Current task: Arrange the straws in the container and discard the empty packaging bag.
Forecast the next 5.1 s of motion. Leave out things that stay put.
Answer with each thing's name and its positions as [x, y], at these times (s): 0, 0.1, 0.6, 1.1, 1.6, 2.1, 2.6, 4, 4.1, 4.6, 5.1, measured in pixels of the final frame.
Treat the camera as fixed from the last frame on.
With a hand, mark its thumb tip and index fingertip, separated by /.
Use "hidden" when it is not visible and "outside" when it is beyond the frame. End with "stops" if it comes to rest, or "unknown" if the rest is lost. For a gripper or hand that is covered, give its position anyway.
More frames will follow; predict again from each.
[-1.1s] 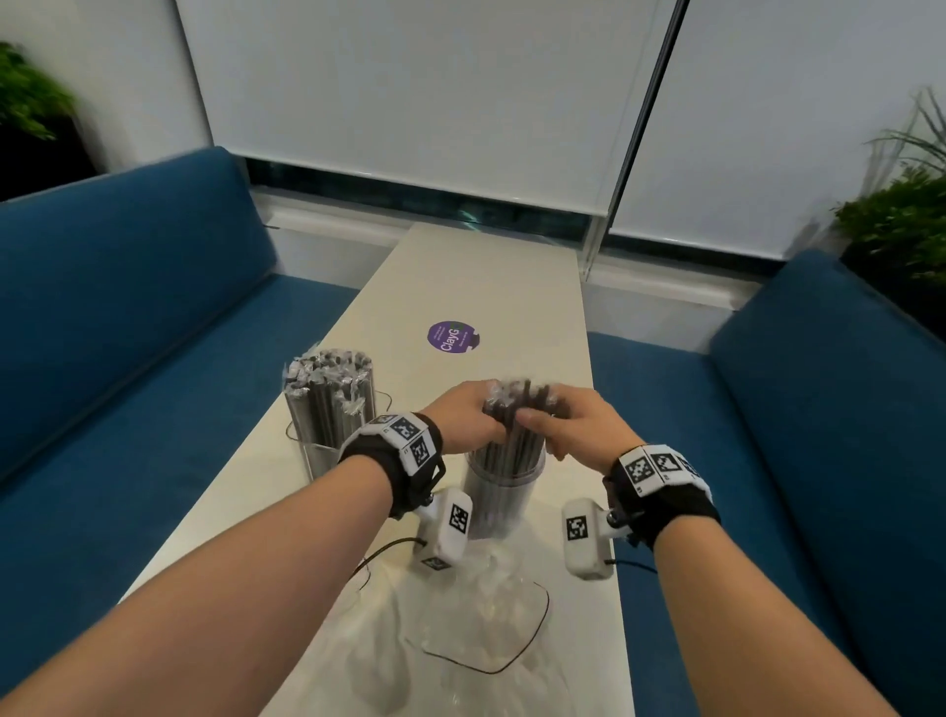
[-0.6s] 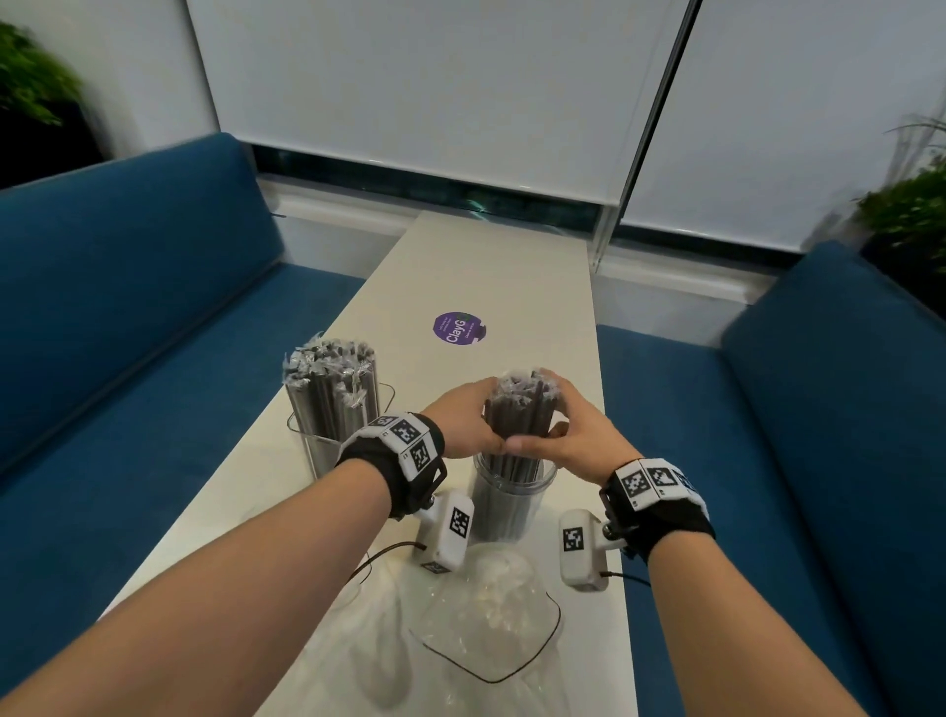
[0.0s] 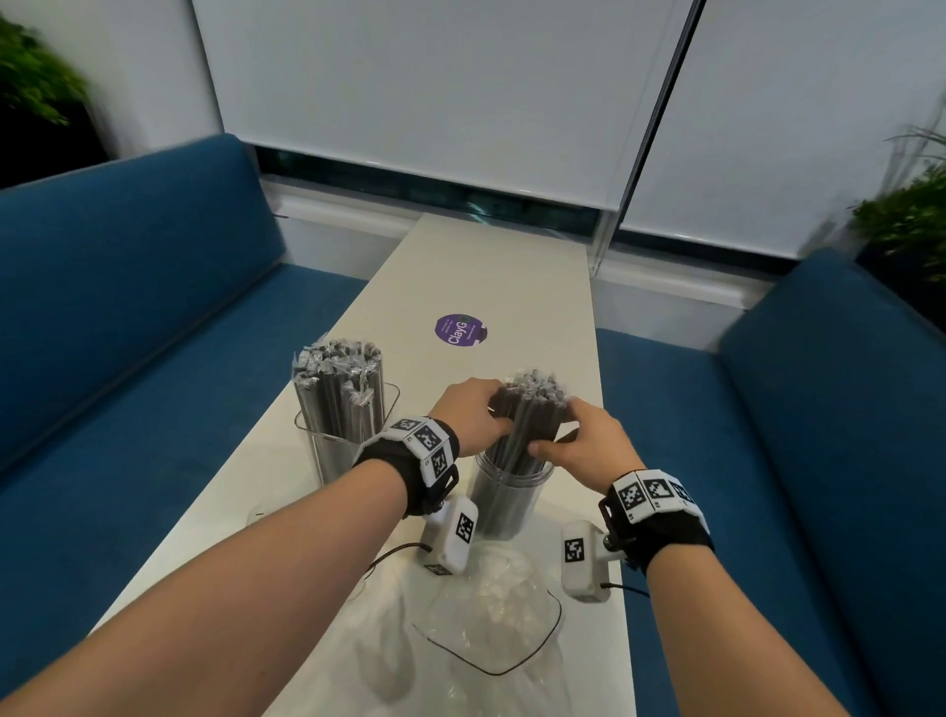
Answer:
bundle of wrapped dark straws: [343, 405] [343, 405] [343, 405] [341, 410] [348, 410] [351, 412] [348, 410] [343, 426] stops
clear plastic packaging bag: [482, 621] [482, 621] [482, 621] [482, 621] [482, 621] [482, 621] [482, 621] [386, 628] [377, 639] outside outside
left hand: [510, 421]/[508, 408] [501, 436]/[503, 409] [333, 403]/[346, 396] [323, 426]/[346, 344] [332, 405]/[341, 333] [325, 422]/[345, 360] [328, 409]/[341, 373] [333, 651]/[355, 563] [377, 660]/[380, 581] [270, 695]/outside outside
right hand: [531, 443]/[543, 411] [541, 450]/[548, 403] [453, 443]/[457, 397] [336, 417]/[381, 334] [340, 412]/[406, 341] [355, 427]/[399, 353] [357, 402]/[386, 369] [441, 651]/[439, 588] [378, 671]/[390, 616] outside outside

